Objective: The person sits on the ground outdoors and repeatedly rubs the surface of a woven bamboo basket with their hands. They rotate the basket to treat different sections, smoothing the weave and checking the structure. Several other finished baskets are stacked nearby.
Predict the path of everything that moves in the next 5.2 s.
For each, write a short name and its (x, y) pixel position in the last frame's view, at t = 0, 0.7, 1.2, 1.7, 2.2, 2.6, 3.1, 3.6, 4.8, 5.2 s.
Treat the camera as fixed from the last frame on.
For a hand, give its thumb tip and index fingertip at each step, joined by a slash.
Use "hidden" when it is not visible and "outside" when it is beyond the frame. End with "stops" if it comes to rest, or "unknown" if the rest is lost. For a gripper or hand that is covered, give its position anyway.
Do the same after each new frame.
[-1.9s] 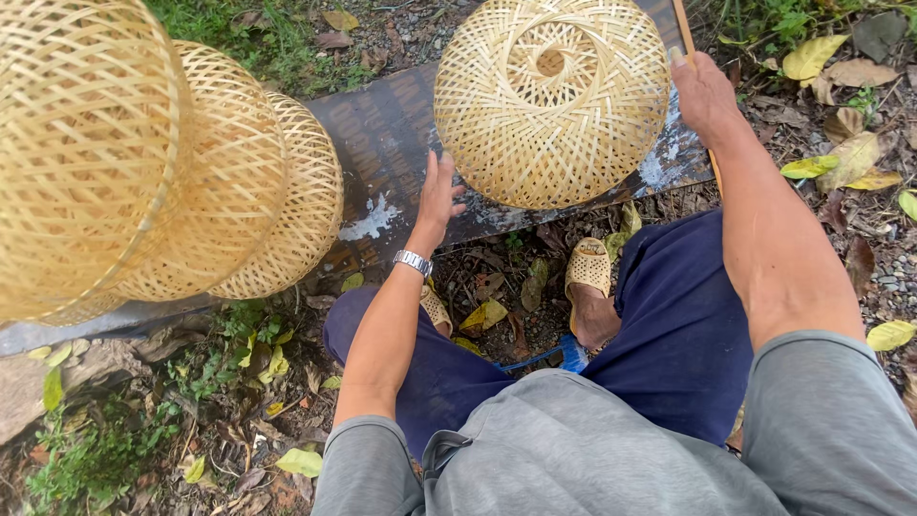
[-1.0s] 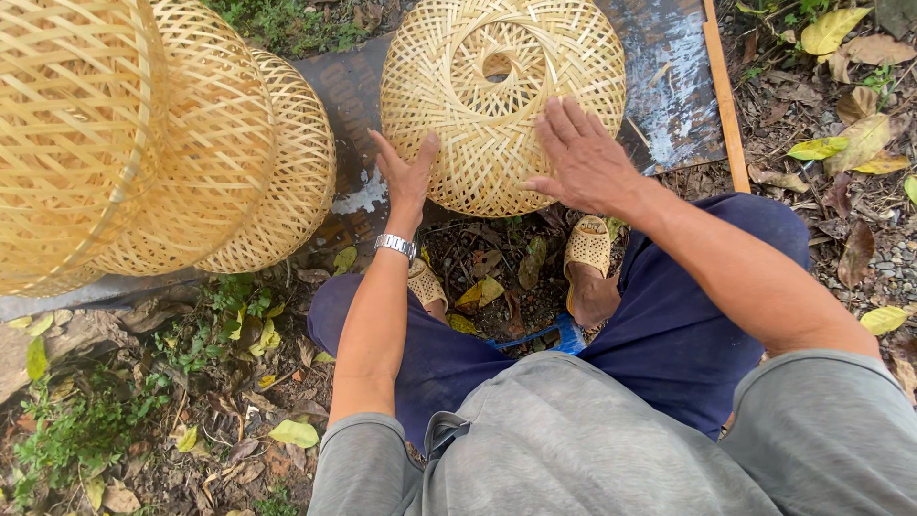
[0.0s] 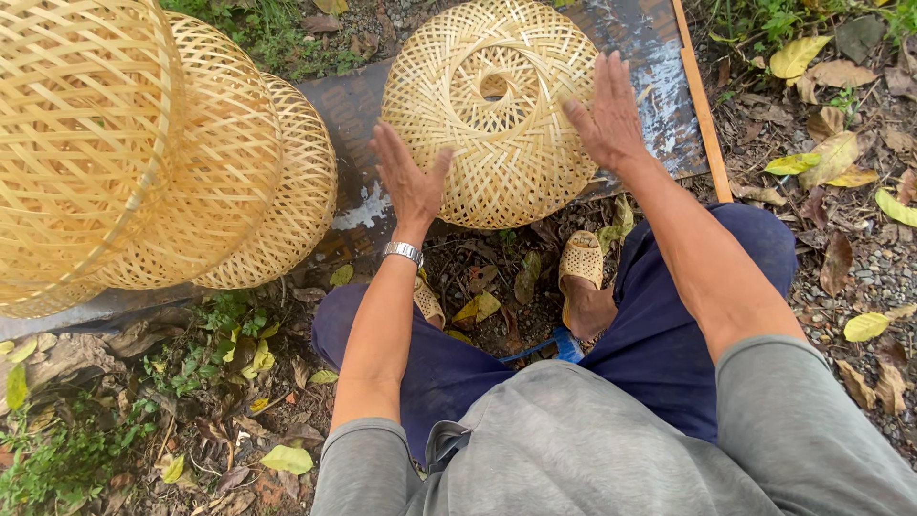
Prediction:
round woven bamboo basket: (494, 112) (499, 112) (501, 108) (487, 106) (487, 126) (478, 128) (479, 129) (477, 135) stops
left hand: (450, 151)/(382, 124) (479, 165)/(403, 124) (429, 148)/(370, 136) (355, 138)/(351, 133) (356, 157)/(375, 144) (367, 160)/(361, 159) (395, 158)/(358, 154) (442, 162)/(384, 132) (463, 176)/(396, 134) (462, 177)/(398, 137)
right hand: (566, 99)/(608, 54) (563, 99)/(596, 53) (611, 78)/(625, 63) (625, 88)/(602, 75) (622, 104)/(628, 88) (574, 150)/(612, 116) (538, 160)/(570, 106) (525, 161)/(563, 103) (518, 180)/(569, 117) (547, 155)/(592, 99)

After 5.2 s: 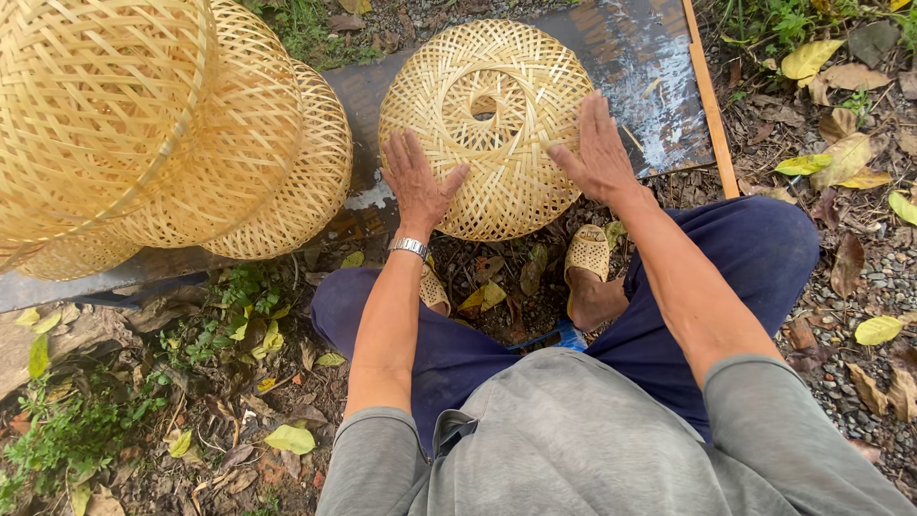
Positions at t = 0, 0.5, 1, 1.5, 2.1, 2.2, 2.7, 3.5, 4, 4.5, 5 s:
round woven bamboo basket: (489, 129) (480, 132) (484, 133) (483, 131) (487, 129) (478, 128) (496, 128) (531, 92) (478, 60) (467, 68) (461, 73)
left hand: (467, 168)/(406, 129) (455, 168)/(387, 134) (461, 172)/(394, 137) (465, 173)/(399, 138) (466, 173)/(396, 131) (465, 173)/(397, 130) (399, 156)/(375, 152) (453, 193)/(359, 115) (522, 162)/(421, 129) (472, 151)/(416, 109) (453, 145)/(414, 103)
right hand: (550, 145)/(594, 93) (560, 100)/(588, 59) (513, 74)/(544, 63) (479, 46)/(508, 41) (430, 49)/(454, 47) (477, 48)/(500, 22) (597, 111)/(606, 96) (685, 38)/(655, 27) (560, 59)/(519, 60) (532, 40)/(503, 44) (524, 49)/(507, 76)

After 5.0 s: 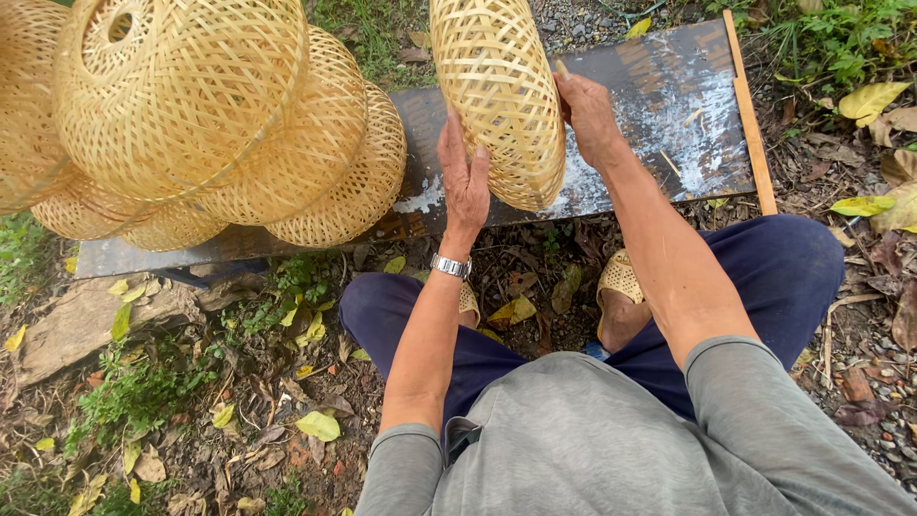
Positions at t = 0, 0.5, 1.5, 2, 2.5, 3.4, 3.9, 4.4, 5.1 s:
round woven bamboo basket: (497, 89) (510, 109) (557, 104) (562, 104) (570, 101) (568, 102) (566, 110) (559, 112) (546, 89)
left hand: (482, 150)/(452, 112) (531, 185)/(456, 125) (530, 116)/(518, 55) (528, 119)/(516, 59) (523, 121)/(517, 63) (517, 126)/(513, 67) (563, 74)/(567, 26) (545, 88)/(520, 35) (508, 78)/(496, 22)
right hand: (557, 71)/(542, 94) (593, 98)/(551, 103) (602, 103)/(555, 83) (602, 109)/(562, 89) (634, 110)/(578, 82) (606, 113)/(563, 90) (618, 107)/(567, 82) (612, 117)/(566, 87) (610, 84)/(543, 62)

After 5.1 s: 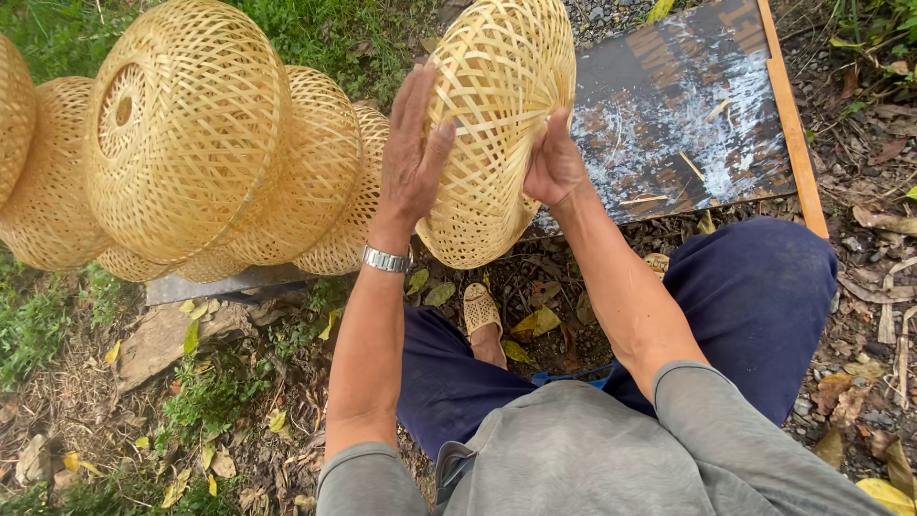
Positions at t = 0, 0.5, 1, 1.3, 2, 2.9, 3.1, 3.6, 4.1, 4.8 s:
round woven bamboo basket: (494, 126) (490, 129) (492, 135) (491, 139) (464, 118) (468, 126) (465, 131) (469, 147) (465, 147) (474, 132)
left hand: (449, 125)/(431, 68) (443, 137)/(423, 86) (442, 163)/(410, 101) (444, 169)/(411, 113) (421, 115)/(392, 58) (414, 126)/(393, 82) (417, 147)/(393, 100) (427, 123)/(412, 74) (427, 129)/(402, 76) (472, 165)/(394, 115)
right hand: (559, 114)/(496, 94) (534, 109)/(501, 96) (535, 136)/(506, 122) (538, 142)/(507, 126) (490, 133)/(464, 114) (516, 105)/(483, 90) (513, 109)/(481, 98) (537, 95)/(495, 95) (518, 101)/(496, 99) (544, 94)/(508, 100)

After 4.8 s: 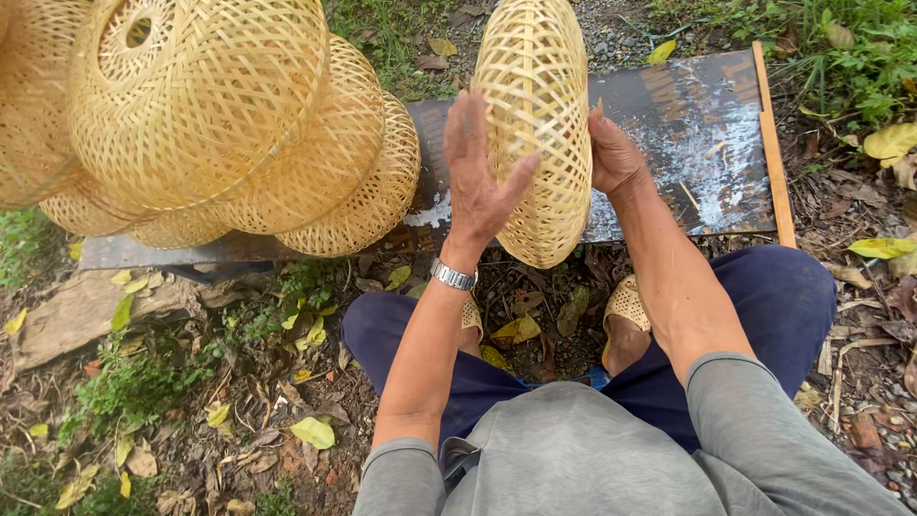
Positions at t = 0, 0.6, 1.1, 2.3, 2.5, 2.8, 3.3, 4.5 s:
round woven bamboo basket: (530, 129) (551, 137) (559, 136) (542, 136) (539, 136) (539, 112) (548, 134) (512, 126)
left hand: (535, 159)/(472, 95) (531, 130)/(523, 76) (522, 120)/(520, 75) (496, 127)/(482, 81) (492, 135)/(479, 90) (505, 166)/(480, 113) (560, 133)/(557, 72) (499, 137)/(459, 74)
right hand: (596, 108)/(554, 108) (595, 120)/(559, 102) (598, 124)/(564, 104) (574, 135)/(565, 134) (612, 111)/(560, 111) (604, 86)/(564, 75) (608, 109)/(575, 102) (566, 113)/(529, 104)

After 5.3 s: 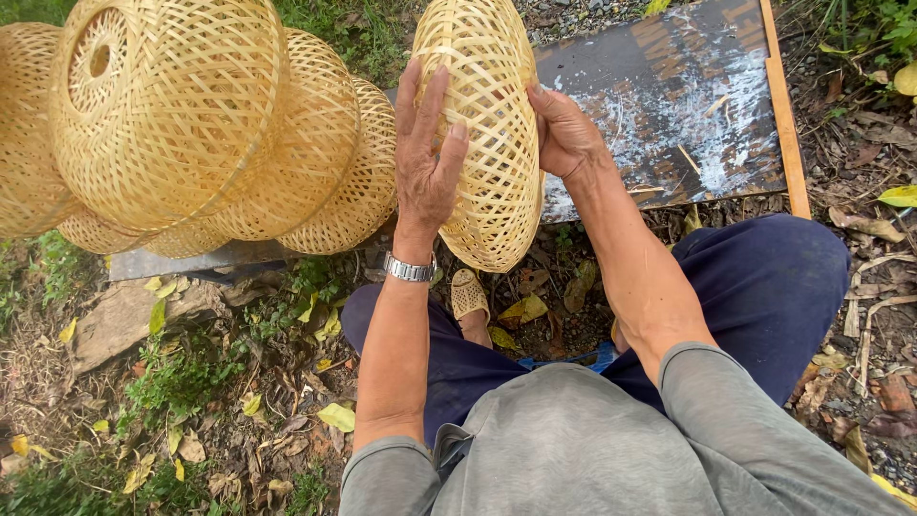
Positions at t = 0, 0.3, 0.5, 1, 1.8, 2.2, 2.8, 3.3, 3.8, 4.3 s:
round woven bamboo basket: (479, 129) (472, 131) (474, 127) (473, 129) (473, 136) (477, 147) (473, 156) (453, 156) (476, 118) (471, 128)
left hand: (459, 129)/(445, 72) (455, 122)/(432, 66) (459, 102)/(437, 51) (459, 96)/(439, 46) (462, 128)/(439, 76) (471, 174)/(453, 120) (475, 191)/(457, 138) (451, 199)/(428, 147) (439, 132)/(398, 69) (454, 120)/(445, 65)
right hand: (532, 86)/(504, 87) (538, 80)/(507, 104) (525, 130)/(500, 129) (531, 127)/(503, 128) (562, 148)/(578, 170) (535, 192)/(540, 213) (529, 156)/(563, 143) (572, 69)/(521, 105) (535, 85)/(510, 80) (532, 88)/(509, 95)

